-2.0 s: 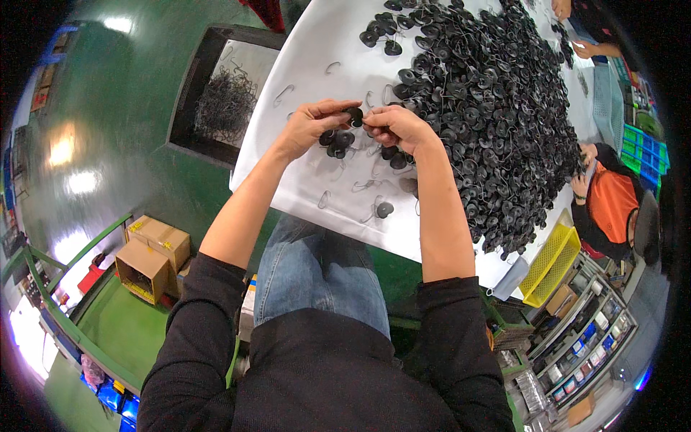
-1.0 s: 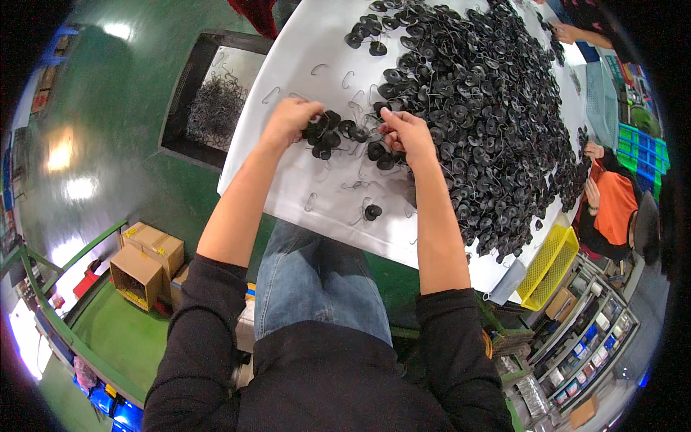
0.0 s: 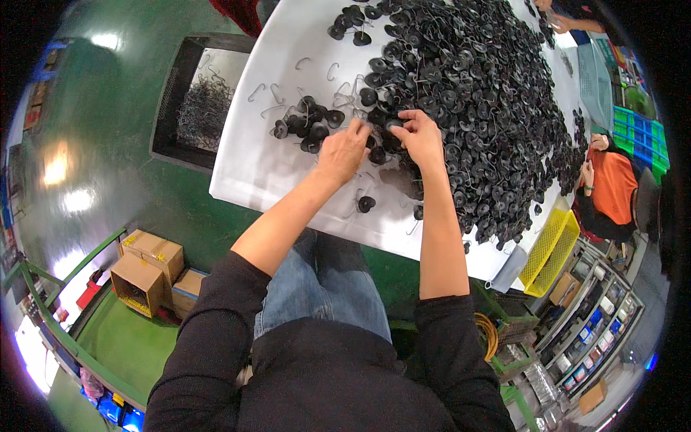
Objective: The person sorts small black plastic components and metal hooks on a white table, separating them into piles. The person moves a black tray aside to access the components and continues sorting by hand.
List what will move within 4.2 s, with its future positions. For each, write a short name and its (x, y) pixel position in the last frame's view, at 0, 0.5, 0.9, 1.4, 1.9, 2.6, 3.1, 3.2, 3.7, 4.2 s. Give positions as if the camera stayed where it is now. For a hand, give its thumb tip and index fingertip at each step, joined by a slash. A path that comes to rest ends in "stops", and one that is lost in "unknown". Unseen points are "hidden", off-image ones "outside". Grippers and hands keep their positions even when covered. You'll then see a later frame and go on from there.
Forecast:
handful of black plastic discs: (307, 123) (307, 123) (289, 125) (298, 113) (254, 107) (270, 105) (281, 103) (272, 109) (258, 118) (303, 117)
left hand: (370, 151)/(367, 133) (356, 144)/(354, 123) (297, 100)/(310, 100) (318, 112)/(315, 111) (261, 86)/(272, 87) (316, 103)/(305, 90) (304, 94)/(309, 88) (286, 84)/(296, 81) (263, 92)/(273, 89) (313, 117)/(306, 112)
right hand: (390, 127)/(392, 117) (372, 170)/(383, 155) (402, 191)/(401, 193) (370, 205)/(371, 197) (306, 105)/(315, 104) (346, 116)/(362, 104) (356, 123)/(355, 123) (323, 125)/(324, 118) (327, 110)/(333, 106) (336, 126)/(343, 122)

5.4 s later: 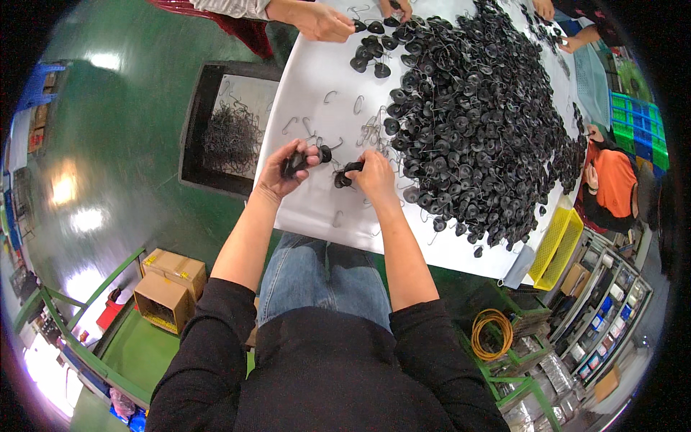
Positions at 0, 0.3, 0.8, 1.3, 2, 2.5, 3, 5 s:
handful of black plastic discs: (294, 163) (320, 171) (415, 174) (530, 237) (561, 241) hidden hidden hidden
black plastic disc: hidden hidden (320, 155) (320, 155) (320, 155) (320, 153) hidden (346, 143)
left hand: (292, 140)/(298, 150) (337, 155)/(339, 158) (429, 177)/(430, 168) (544, 237)/(550, 235) (336, 159)/(334, 156) (320, 174)/(320, 158) (341, 172)/(343, 155) (339, 149)/(337, 140)
right hand: (348, 172)/(363, 161) (349, 176)/(356, 175) (432, 148)/(415, 142) (532, 224)/(531, 219) (566, 244)/(570, 256) (345, 182)/(354, 175) (354, 163)/(353, 157) (355, 147)/(361, 149)

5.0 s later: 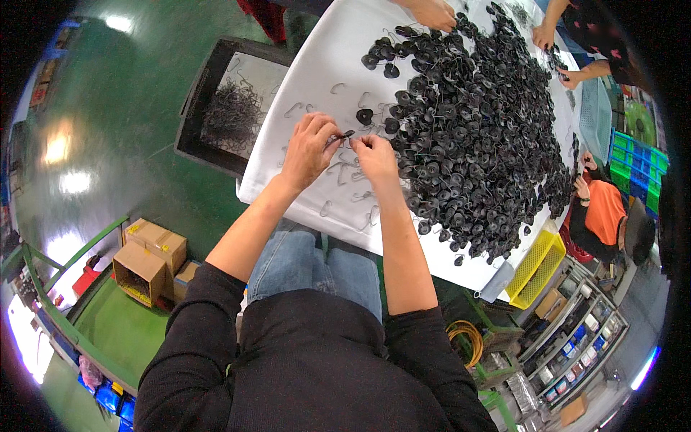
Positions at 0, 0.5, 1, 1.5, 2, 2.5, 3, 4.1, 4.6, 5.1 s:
black plastic disc: (345, 135) (351, 135) (340, 134) (303, 142) (354, 174) (462, 227) (457, 257) (421, 214) hidden hidden
black plastic disc: hidden hidden (363, 154) (360, 165) (357, 177) (464, 232) (458, 261) (420, 217) hidden hidden
black plastic disc: (365, 116) (365, 116) (365, 116) (362, 112) (355, 173) (463, 227) (457, 256) (420, 213) hidden hidden
bunch of metal hooks: (348, 168) (348, 168) (348, 168) (348, 168) (348, 168) (352, 151) (329, 111) (244, 87) (244, 87) hidden
black plastic disc: hidden hidden hidden hidden hidden (374, 100) (374, 100) (374, 100) (353, 102) (498, 232)
left hand: (338, 139)/(338, 131) (344, 143)/(343, 136) (328, 129)/(332, 134) (295, 143)/(292, 142) (349, 172)/(358, 159) (377, 212)/(390, 190) (373, 113)/(375, 87) (284, 90)/(279, 65) (238, 117)/(232, 95) (295, 154)/(303, 128)
right hand: (353, 140)/(358, 144) (356, 140)/(354, 146) (352, 143)/(358, 143) (359, 113)/(374, 107) (380, 148)/(345, 147) (476, 215)/(468, 214) (470, 247)/(464, 245) (424, 197)/(422, 191) (356, 103)/(370, 103) (523, 239)/(521, 238)

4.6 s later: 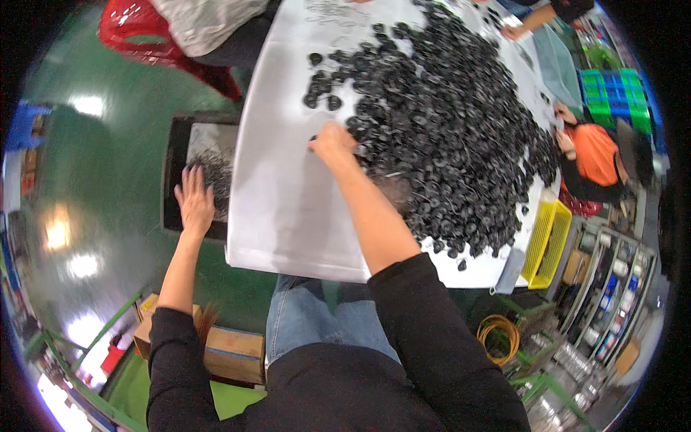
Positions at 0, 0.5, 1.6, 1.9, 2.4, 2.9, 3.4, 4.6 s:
black plastic disc: (316, 140) (496, 222) hidden hidden hidden hidden hidden hidden
cluster of black discs with hooks: hidden hidden (407, 198) (392, 167) (396, 155) (349, 196) (333, 196) (317, 201)
left hand: (209, 187)/(198, 168) (267, 211)/(267, 185) (360, 180)/(360, 171) (361, 151)/(365, 142) (371, 151)/(374, 144) (309, 189)/(307, 186) (304, 186)/(298, 186) (276, 181)/(275, 176)
right hand: (313, 144)/(327, 139) (520, 222)/(518, 221) (398, 178)/(398, 177) (394, 159)/(394, 157) (389, 161)/(389, 158) (371, 165)/(369, 161) (343, 168)/(343, 162) (354, 167)/(355, 174)

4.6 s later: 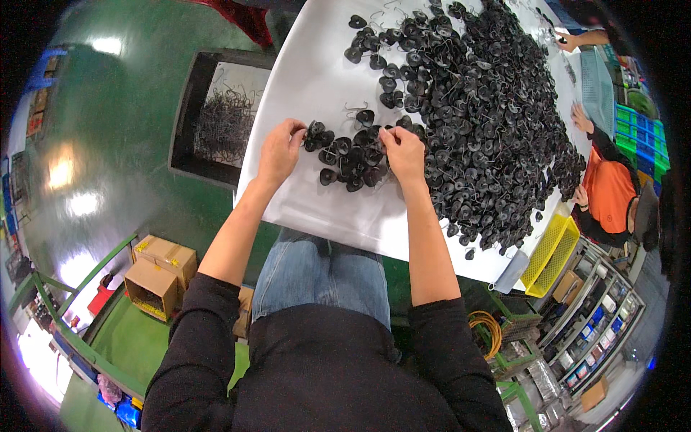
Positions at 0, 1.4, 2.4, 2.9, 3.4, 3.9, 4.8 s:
left hand: (303, 130)/(303, 125) (329, 137)/(332, 116) (332, 127)/(333, 114) (306, 118)/(304, 112) (309, 115)/(301, 102) (313, 114)/(308, 111) (306, 114)/(304, 113)
right hand: (387, 131)/(386, 139) (355, 127)/(353, 125) (376, 136)/(381, 130) (346, 152)/(355, 152) (376, 150)/(379, 158) (391, 139)/(389, 153) (383, 113)/(387, 112)

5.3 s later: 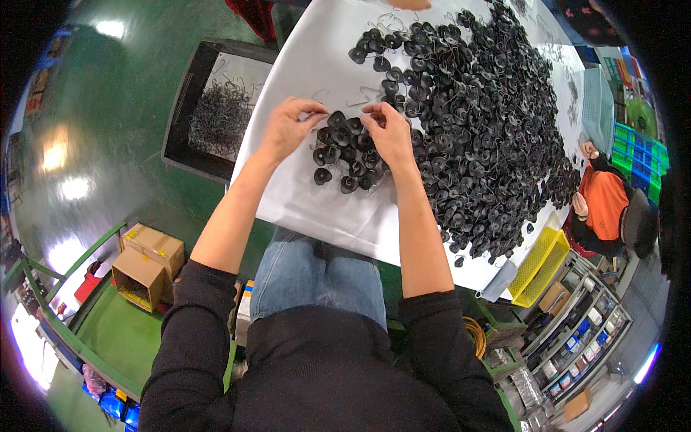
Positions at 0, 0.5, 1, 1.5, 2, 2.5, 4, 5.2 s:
handful of black plastic discs: hidden (339, 116) (370, 124) (346, 130) (337, 124) (330, 133) (401, 136) (401, 143)
black plastic discs with hooks: hidden hidden hidden (306, 132) (295, 129) (299, 130) (299, 124) (337, 117)
left hand: (322, 121)/(324, 116) (287, 109)/(297, 109) (320, 134)/(316, 124) (304, 127)/(304, 121) (285, 123)/(289, 121) (294, 122)/(303, 121) (311, 130)/(297, 125) (352, 108)/(355, 114)
right hand: (363, 119)/(365, 112) (338, 113)/(340, 107) (373, 113)/(370, 119) (343, 133)/(355, 125) (329, 127)/(339, 123) (309, 138)/(307, 132) (398, 114)/(396, 113) (396, 139)/(398, 140)

